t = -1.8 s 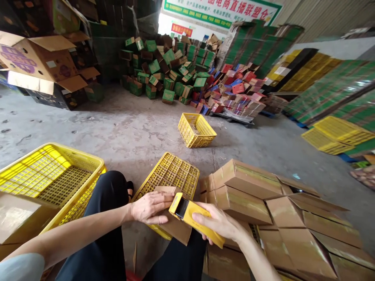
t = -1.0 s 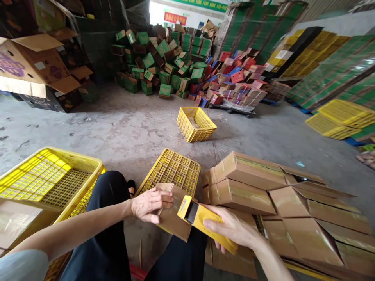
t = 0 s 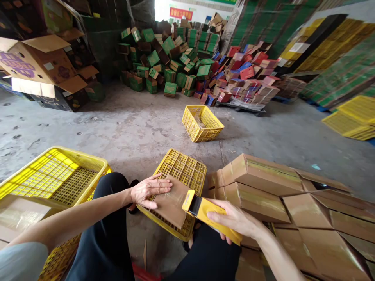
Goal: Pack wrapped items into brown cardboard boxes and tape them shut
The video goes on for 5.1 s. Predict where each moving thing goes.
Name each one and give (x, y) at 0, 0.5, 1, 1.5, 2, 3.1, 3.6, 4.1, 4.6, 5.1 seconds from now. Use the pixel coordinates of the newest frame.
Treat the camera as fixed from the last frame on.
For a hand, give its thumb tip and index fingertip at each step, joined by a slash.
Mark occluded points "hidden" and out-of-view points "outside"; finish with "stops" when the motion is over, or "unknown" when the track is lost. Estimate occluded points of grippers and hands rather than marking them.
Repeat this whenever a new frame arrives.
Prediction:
yellow tape dispenser: (210, 214) (208, 214) (208, 214) (211, 221) (213, 223) (204, 236) (192, 221) (185, 215) (180, 208) (182, 213)
small brown cardboard box: (171, 202) (170, 203) (172, 202) (176, 205) (179, 207) (161, 211) (172, 218) (170, 217) (174, 218) (174, 219)
left hand: (157, 209)/(172, 189) (161, 217)/(177, 196) (166, 227)/(185, 197) (170, 229)/(189, 201) (172, 230)/(191, 204) (158, 185)/(162, 199) (156, 182)/(163, 188) (158, 193)/(162, 180) (162, 201)/(164, 183) (166, 219)/(171, 191)
right hand: (204, 213)/(198, 204) (204, 213)/(199, 204) (206, 213)/(198, 201) (213, 223)/(202, 206) (218, 227)/(201, 205) (203, 236)/(195, 226) (186, 213)/(186, 216) unknown

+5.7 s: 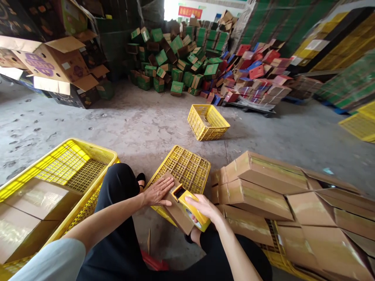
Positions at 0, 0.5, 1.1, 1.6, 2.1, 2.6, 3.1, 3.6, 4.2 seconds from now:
yellow tape dispenser: (191, 207) (191, 207) (196, 214) (201, 220) (203, 221) (207, 230) (198, 217) (197, 215) (196, 214)
small brown cardboard box: (178, 205) (175, 203) (175, 205) (175, 204) (176, 204) (175, 203) (172, 194) stops
left hand: (171, 206)/(176, 183) (174, 211)/(180, 188) (175, 221)/(184, 193) (176, 221)/(185, 194) (180, 228)/(190, 200) (180, 229)/(190, 200) (177, 209)/(187, 193) (179, 214)/(188, 192) (180, 218)/(189, 194)
right hand: (186, 196)/(186, 202) (186, 197)/(187, 203) (190, 203)/(190, 209) (196, 212)/(197, 215) (196, 211)/(196, 216) (202, 219)/(201, 222) (195, 207)/(194, 211) (194, 206)/(193, 209) (193, 207)/(192, 202)

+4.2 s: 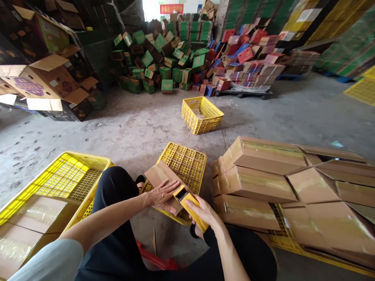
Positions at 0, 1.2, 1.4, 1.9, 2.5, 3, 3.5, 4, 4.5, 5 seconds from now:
yellow tape dispenser: (191, 207) (195, 216) (195, 215) (198, 220) (201, 226) (207, 235) (209, 238) (206, 237) (205, 234) (203, 233)
small brown cardboard box: (166, 187) (167, 188) (168, 188) (169, 189) (170, 190) stops
left hand: (174, 213)/(182, 188) (176, 219)/(185, 194) (176, 218)/(185, 194) (176, 217)/(185, 195) (177, 216)/(186, 196) (178, 232)/(188, 203) (178, 232)/(188, 204) (179, 234)/(190, 206) (180, 232)/(190, 206) (171, 183)/(168, 169)
right hand: (186, 200)/(187, 196) (189, 207)/(189, 202) (190, 207)/(189, 201) (193, 211)/(190, 207) (197, 217)/(193, 213) (200, 224)/(197, 217) (204, 229)/(201, 218) (200, 228)/(198, 220) (197, 223)/(197, 220) (196, 223)/(197, 220)

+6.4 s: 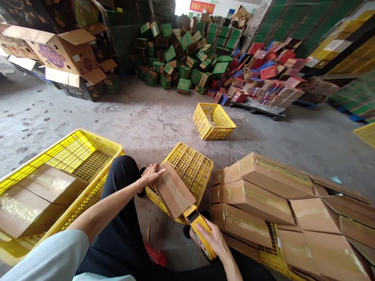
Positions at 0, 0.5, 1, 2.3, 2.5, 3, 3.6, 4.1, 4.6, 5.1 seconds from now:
yellow tape dispenser: (200, 230) (214, 231) (210, 214) (208, 206) (210, 207) (211, 209) (207, 206) (213, 216) (214, 220) (214, 220)
small brown cardboard box: (173, 190) (179, 194) hidden (184, 205) (186, 204) (183, 202) (183, 197) (180, 189) (183, 191) (184, 188)
right hand: (197, 221)/(195, 215) (208, 223)/(210, 210) (201, 202)/(202, 200) (200, 192)/(201, 200) (202, 195)/(200, 199) (205, 200)/(202, 196) (200, 195)/(197, 195) (207, 203)/(202, 200) (209, 206)/(205, 203) (210, 209)/(205, 208)

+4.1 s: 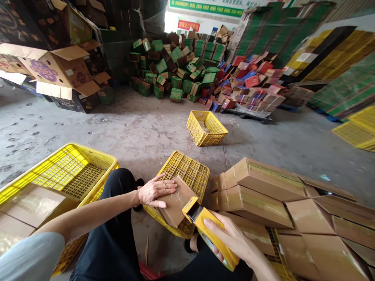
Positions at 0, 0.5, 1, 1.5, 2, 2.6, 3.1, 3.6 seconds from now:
yellow tape dispenser: (210, 229) (211, 234) (211, 233) (210, 242) (205, 237) (178, 202) (177, 198) hidden
small brown cardboard box: (176, 201) (179, 204) (180, 201) (179, 203) (174, 201) (163, 191) (166, 196) (172, 213)
left hand: (167, 207)/(178, 190) (172, 228)/(189, 202) (175, 232)/(191, 202) (178, 226)/(191, 200) (173, 183)/(173, 173) (163, 163)/(162, 166) (157, 163)/(160, 173) (155, 176)/(161, 177)
right hand: (203, 217)/(198, 212) (205, 220)/(202, 215) (207, 223)/(202, 220) (207, 231)/(203, 224) (202, 227)/(199, 221) (178, 196)/(177, 192) (174, 192)/(175, 185) unknown

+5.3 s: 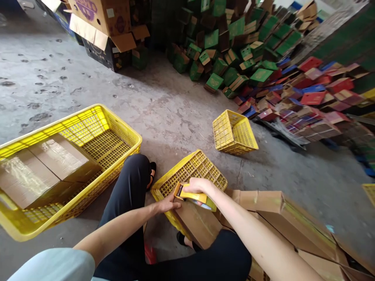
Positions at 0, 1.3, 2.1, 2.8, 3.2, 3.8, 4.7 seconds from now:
yellow tape dispenser: hidden (204, 207) (222, 226) outside outside outside outside
small brown cardboard box: (197, 221) (198, 220) (196, 212) (207, 233) (206, 232) (203, 236) (202, 239)
left hand: (181, 206)/(186, 190) (187, 218)/(186, 187) (193, 209)/(199, 193) (221, 211)/(213, 215) (223, 212)/(213, 216) (220, 217)/(212, 218) (222, 227)/(218, 222)

